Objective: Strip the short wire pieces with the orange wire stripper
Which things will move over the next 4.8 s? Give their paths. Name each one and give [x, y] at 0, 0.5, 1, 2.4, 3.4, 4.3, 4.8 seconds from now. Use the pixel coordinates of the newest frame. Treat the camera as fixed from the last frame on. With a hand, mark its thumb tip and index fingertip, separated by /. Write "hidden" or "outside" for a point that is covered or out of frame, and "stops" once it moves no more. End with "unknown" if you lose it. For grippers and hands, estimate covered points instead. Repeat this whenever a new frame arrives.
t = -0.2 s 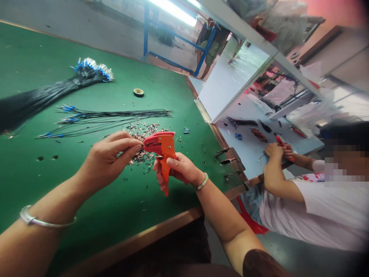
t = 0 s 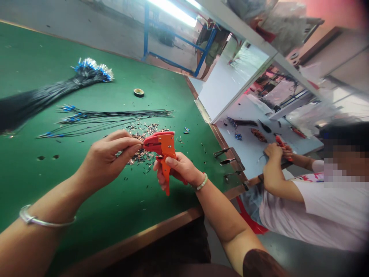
orange wire stripper: [165, 152] [166, 151] [166, 148] [142, 194] [142, 194] [142, 194] [148, 189]
short thin wire piece: [143, 144] [142, 144] [139, 141] [153, 161] [149, 157] [126, 136] [122, 132]
left hand: [139, 147]/[143, 149] [139, 146]/[140, 150] [137, 143]/[138, 146] [150, 157]/[135, 172] [148, 153]/[130, 169] [124, 137]/[117, 150] [121, 133]/[122, 137]
right hand: [166, 159]/[155, 169] [162, 160]/[153, 164] [167, 154]/[154, 157] [151, 174]/[161, 183] [152, 172]/[163, 180] [149, 172]/[149, 158] [157, 193]/[156, 176]

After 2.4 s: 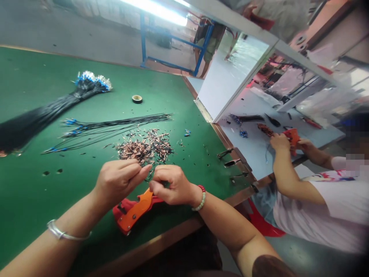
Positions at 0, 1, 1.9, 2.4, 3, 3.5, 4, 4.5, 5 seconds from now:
orange wire stripper: [141, 206] [141, 206] [141, 206] [147, 200] [157, 155] [155, 157] stops
short thin wire piece: [152, 169] [147, 166] [123, 146] [119, 143] [135, 150] [148, 159] [152, 159] stops
left hand: [148, 166]/[134, 182] [145, 162]/[128, 180] [121, 147]/[115, 161] [118, 144]/[119, 147] [133, 153]/[133, 153] [144, 160]/[145, 160] [149, 164]/[150, 164] [151, 166]/[149, 168] [149, 163]/[150, 164]
right hand: [150, 184]/[161, 192] [150, 182]/[162, 190] [149, 180]/[149, 166] [159, 201]/[157, 184] [155, 171]/[150, 156] [154, 178]/[150, 163] [154, 176]/[152, 167] [152, 172]/[156, 171] [154, 170]/[158, 169]

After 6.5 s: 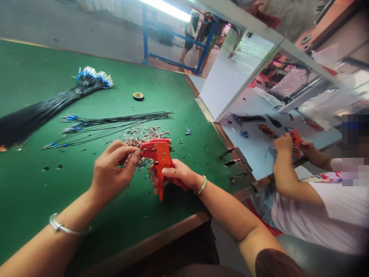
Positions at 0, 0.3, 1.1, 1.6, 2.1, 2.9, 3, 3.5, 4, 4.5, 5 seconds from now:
orange wire stripper: [162, 160] [162, 161] [163, 160] [165, 157] [162, 158] [164, 157] [166, 153] [163, 157] [164, 156] stops
short thin wire piece: [141, 152] [140, 151] [140, 154] [137, 143] [140, 151] [131, 143] [133, 143] [142, 147] [140, 148] stops
left hand: [139, 153]/[140, 154] [138, 154]/[141, 153] [139, 156]/[141, 156] [132, 149]/[137, 143] [139, 153]/[140, 156] [127, 148]/[130, 144] [129, 150]/[133, 145] [136, 155]/[141, 150] [135, 155]/[140, 152] [132, 151]/[138, 146] [134, 153]/[136, 152]
right hand: [163, 171]/[150, 173] [161, 174]/[151, 175] [162, 171]/[153, 176] [162, 167]/[161, 173] [159, 169]/[158, 172] [163, 181]/[157, 173] [164, 176]/[157, 172] [163, 177]/[152, 175] [164, 171]/[156, 177] [167, 164]/[160, 175] [167, 163]/[156, 174]

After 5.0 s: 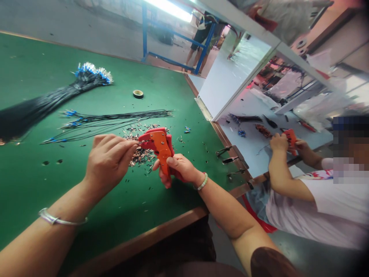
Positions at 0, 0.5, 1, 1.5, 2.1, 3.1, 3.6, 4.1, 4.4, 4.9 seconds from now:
left hand: [135, 148]/[137, 148] [136, 148]/[139, 145] [138, 149]/[142, 147] [137, 149]/[141, 148] [132, 146]/[139, 141] [134, 147]/[137, 147] [137, 149]/[141, 148] [136, 149]/[140, 147] [128, 144]/[135, 137] [132, 145]/[136, 144]

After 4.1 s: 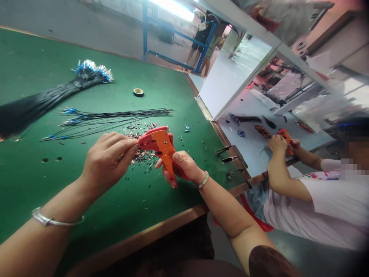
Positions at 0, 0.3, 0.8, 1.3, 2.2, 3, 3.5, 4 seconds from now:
orange wire stripper: [164, 148] [165, 146] [167, 147] [166, 148] [165, 148] [168, 146] [146, 200] [151, 196]
short thin wire piece: [138, 142] [136, 135] [137, 137] [142, 139] [141, 139] [134, 137] [135, 137] [155, 154]
left hand: [137, 147]/[141, 145] [129, 142]/[136, 135] [132, 143]/[137, 142] [135, 146]/[139, 143] [135, 145]/[139, 144] [131, 142]/[135, 140] [131, 143]/[134, 139] [147, 158]/[153, 156]
right hand: [174, 153]/[158, 168] [173, 152]/[162, 165] [172, 155]/[158, 165] [172, 154]/[156, 165] [172, 156]/[158, 167] [175, 152]/[159, 159] [152, 203]/[150, 187] [162, 157]/[162, 163]

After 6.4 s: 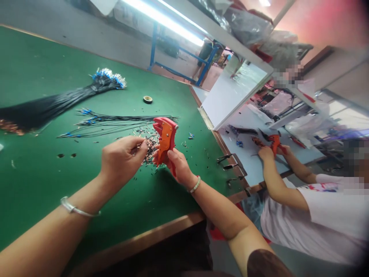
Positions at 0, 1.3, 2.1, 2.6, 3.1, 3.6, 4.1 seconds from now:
orange wire stripper: [166, 141] [168, 144] [179, 144] [172, 152] stops
short thin wire piece: [147, 142] [158, 148] [143, 133] [152, 140] stops
left hand: [145, 142]/[147, 144] [157, 152]/[156, 154] [140, 136]/[144, 135] [147, 142]/[151, 143] [149, 144]/[153, 146] [147, 142]/[151, 141] [148, 144]/[149, 146]
right hand: [168, 151]/[157, 148] [170, 156]/[160, 160] [175, 155]/[168, 148] [169, 163]/[161, 163] [169, 161]/[160, 167] [168, 157]/[161, 162] [170, 158]/[160, 159]

